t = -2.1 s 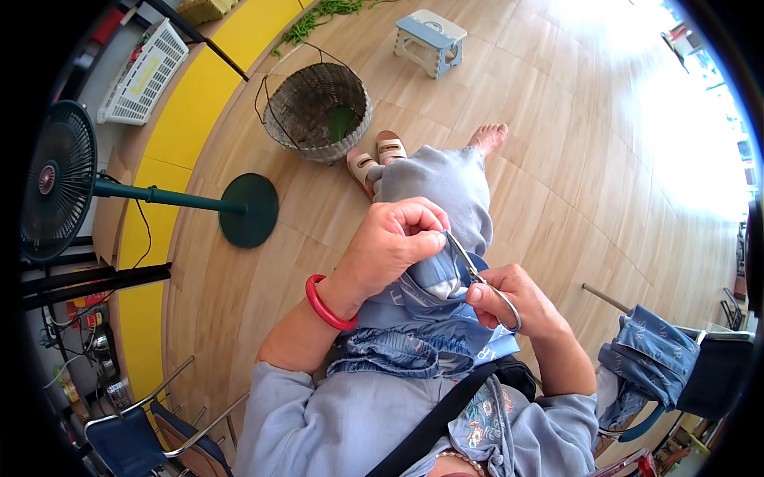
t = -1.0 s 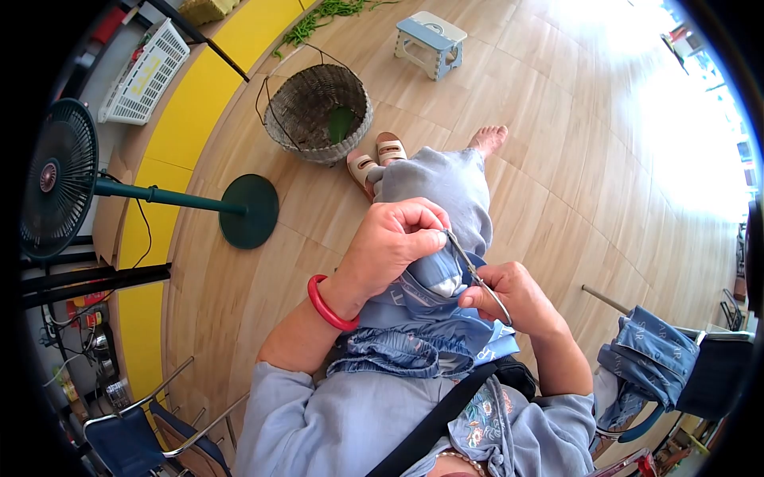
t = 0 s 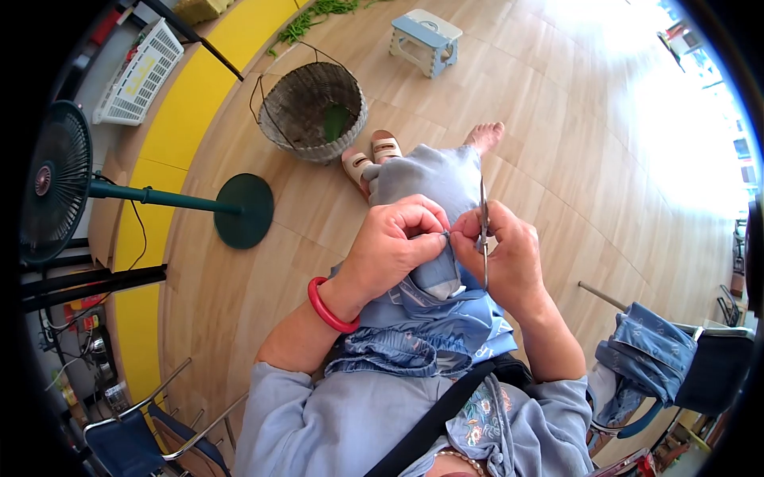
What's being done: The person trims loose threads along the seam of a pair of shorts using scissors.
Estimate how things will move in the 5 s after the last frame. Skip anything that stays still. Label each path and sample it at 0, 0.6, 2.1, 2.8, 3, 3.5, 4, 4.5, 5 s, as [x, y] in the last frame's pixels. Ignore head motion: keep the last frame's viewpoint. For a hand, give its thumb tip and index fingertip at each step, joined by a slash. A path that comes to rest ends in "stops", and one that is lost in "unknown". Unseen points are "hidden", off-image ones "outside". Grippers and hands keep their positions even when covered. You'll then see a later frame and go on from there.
metal scissors: [483, 233] [495, 212] [483, 275] [479, 271] [477, 272] [487, 248] [491, 219] [501, 214] [485, 284]
right hand: [453, 236]/[475, 233] [457, 231]/[469, 236] [471, 284]/[494, 314] [465, 282]/[489, 312] [465, 278]/[484, 313] [465, 257]/[475, 282] [458, 237]/[473, 234] [459, 230]/[472, 237] [479, 289]/[495, 326]

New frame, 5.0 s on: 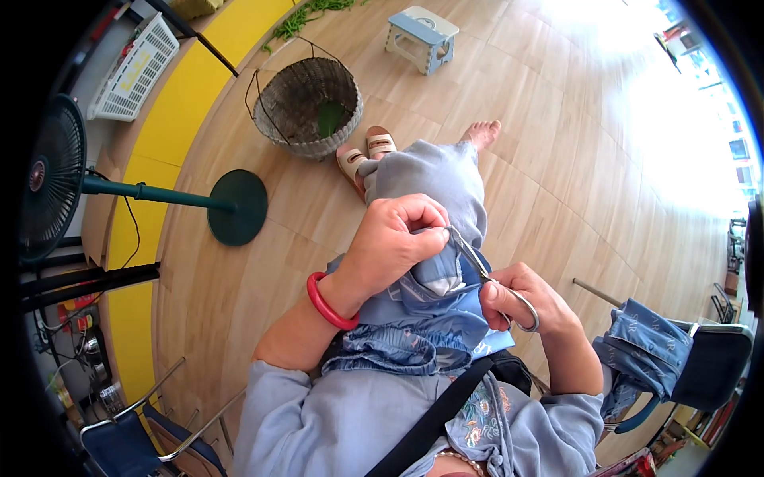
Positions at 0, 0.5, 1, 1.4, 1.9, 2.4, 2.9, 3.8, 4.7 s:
metal scissors: [487, 278] [488, 272] [482, 270] [478, 272] [479, 271] [500, 275] [489, 225] [501, 202] [468, 260]
blue patterned denim shorts: [421, 317] [420, 316] [421, 316] [420, 316] [420, 316] [420, 317] [423, 317] [426, 314] [428, 302]
left hand: [441, 236]/[442, 238] [440, 236]/[442, 238] [441, 234]/[442, 236] [442, 233]/[441, 236] [441, 235]/[440, 237] [439, 234]/[439, 236] [445, 237]/[445, 240] [444, 236]/[444, 234] [423, 220]/[423, 215]
right hand: [482, 283]/[497, 320] [480, 274]/[494, 312] [475, 277]/[491, 310] [462, 292]/[492, 302] [461, 289]/[490, 307] [471, 304]/[499, 304] [460, 232]/[477, 224] [459, 222]/[474, 224] [479, 256]/[481, 306]

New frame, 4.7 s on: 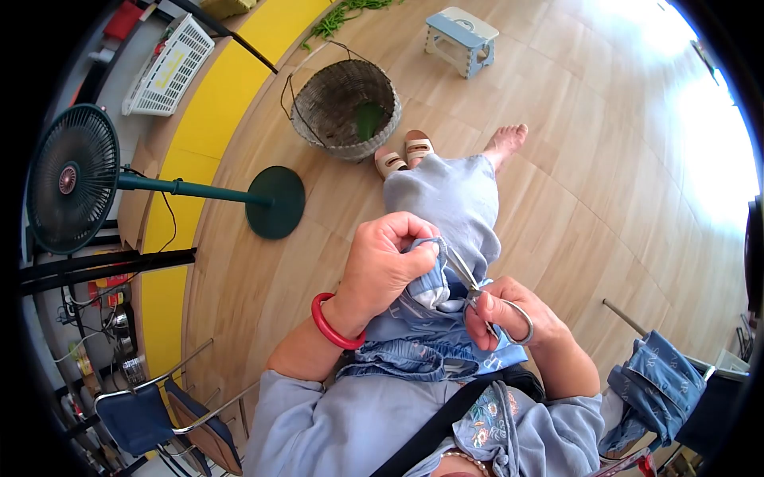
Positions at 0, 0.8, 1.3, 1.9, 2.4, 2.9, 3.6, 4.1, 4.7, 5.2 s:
metal scissors: [474, 291] [461, 287] [465, 290] [466, 292] [499, 242] [480, 244] [506, 242] [473, 292] stops
right hand: [481, 292]/[484, 336] [454, 293]/[466, 331] [444, 305]/[469, 321] [450, 303]/[460, 327] [459, 250]/[474, 243] [452, 248]/[465, 243] [497, 233]/[482, 272] [467, 301]/[480, 335] [460, 295]/[474, 331] [451, 299]/[469, 326]

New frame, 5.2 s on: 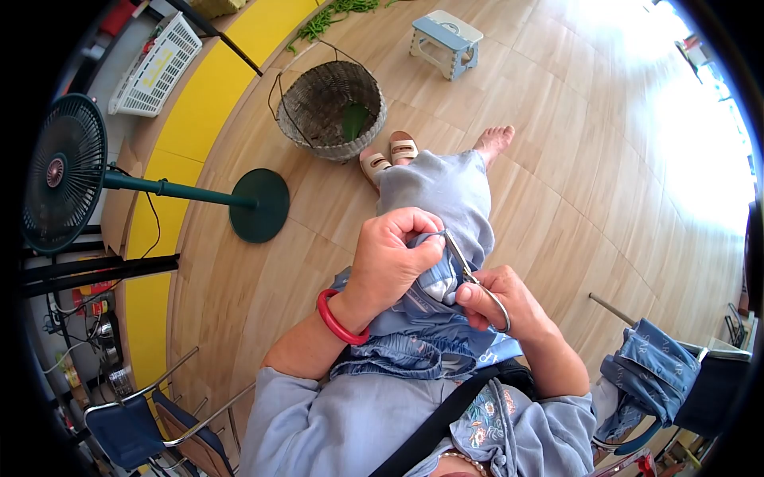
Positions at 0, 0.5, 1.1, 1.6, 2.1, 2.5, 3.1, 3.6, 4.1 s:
metal scissors: [470, 278] [471, 277] [467, 281] [470, 279] [517, 252] [496, 215] [487, 244] [475, 256] [464, 267]
blue patterned denim shorts: [429, 326] [428, 327] [427, 327] [427, 327] [431, 327] [428, 327] [421, 333] [406, 343] [401, 349]
left hand: [439, 241]/[438, 237] [438, 244]/[438, 243] [437, 246]/[437, 245] [439, 246]/[437, 243] [437, 243]/[438, 243] [439, 249]/[438, 250] [436, 242]/[434, 238] [416, 262]/[407, 248] [403, 275]/[393, 240]
right hand: [453, 286]/[470, 314] [465, 275]/[476, 319] [444, 296]/[478, 303] [454, 286]/[466, 319] [471, 268]/[486, 266] [452, 242]/[467, 235] [445, 270]/[464, 265] [434, 282]/[451, 271] [423, 292]/[437, 276]

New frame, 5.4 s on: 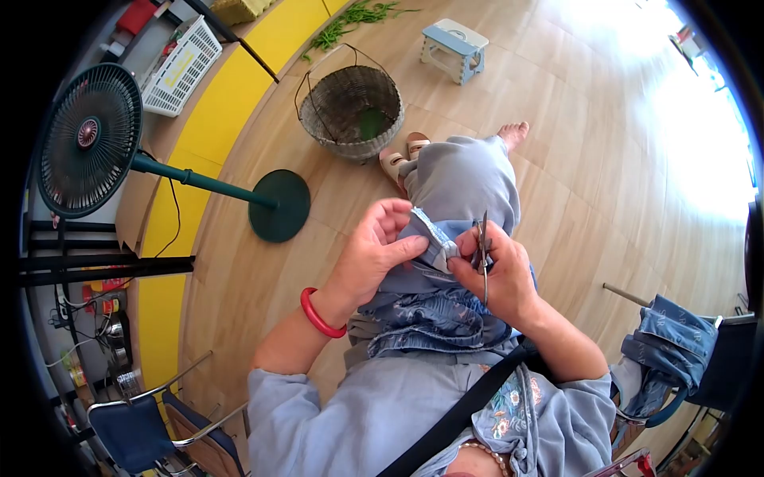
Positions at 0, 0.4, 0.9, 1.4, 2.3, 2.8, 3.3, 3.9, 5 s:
metal scissors: [483, 255] [497, 236] [490, 245] [500, 199] [513, 196] [523, 194] [518, 256] [512, 255] [531, 217]
blue patterned denim shorts: [434, 298] [438, 298] [440, 298] [448, 287] [461, 284] [463, 283] [459, 280] [458, 283] [465, 287]
left hand: [419, 235]/[414, 210] [434, 248]/[442, 234] [447, 244]/[454, 233] [450, 227]/[451, 218] [470, 224]/[471, 220] [467, 221]/[473, 214] [477, 220]/[480, 215] [472, 223]/[475, 216] [477, 229]/[478, 220]
right hand: [452, 263]/[468, 249] [463, 256]/[478, 247] [469, 242]/[483, 238] [469, 222]/[481, 216] [481, 215]/[492, 212] [494, 209]/[503, 214] [522, 249]/[523, 300] [510, 248]/[522, 299] [497, 234]/[508, 225]

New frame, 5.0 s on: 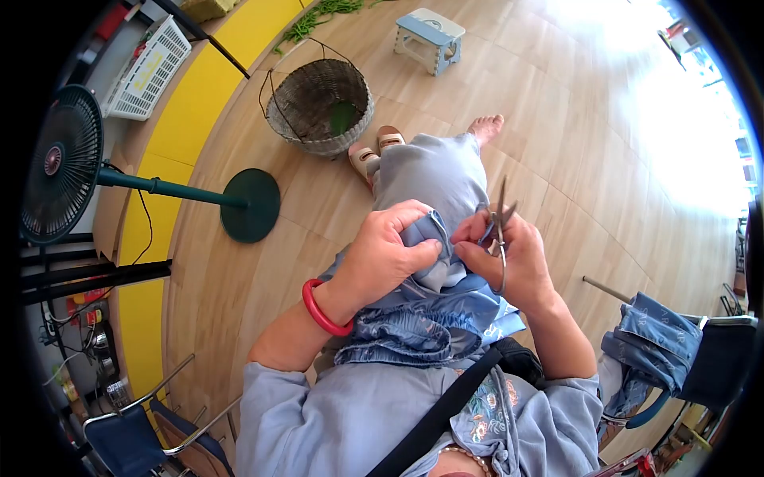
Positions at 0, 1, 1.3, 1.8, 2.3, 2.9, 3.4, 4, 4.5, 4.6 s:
metal scissors: [498, 230] [491, 228] [500, 216] [475, 290] [475, 284] [470, 283] [511, 258] [487, 229] [501, 223] [501, 225]
left hand: [435, 244]/[438, 233] [443, 259]/[445, 248] [436, 254]/[441, 247] [433, 250]/[435, 244] [435, 251]/[436, 239] [435, 251]/[436, 243] [438, 252]/[440, 246] [440, 252]/[443, 235] [446, 258]/[448, 245] [447, 261]/[448, 249]
right hand: [459, 249]/[471, 238] [453, 247]/[469, 244] [461, 236]/[475, 237] [468, 292]/[484, 330] [467, 287]/[484, 325] [456, 292]/[473, 322] [466, 292]/[485, 285] [455, 246]/[465, 241] [462, 239]/[477, 240] [461, 242]/[477, 243]

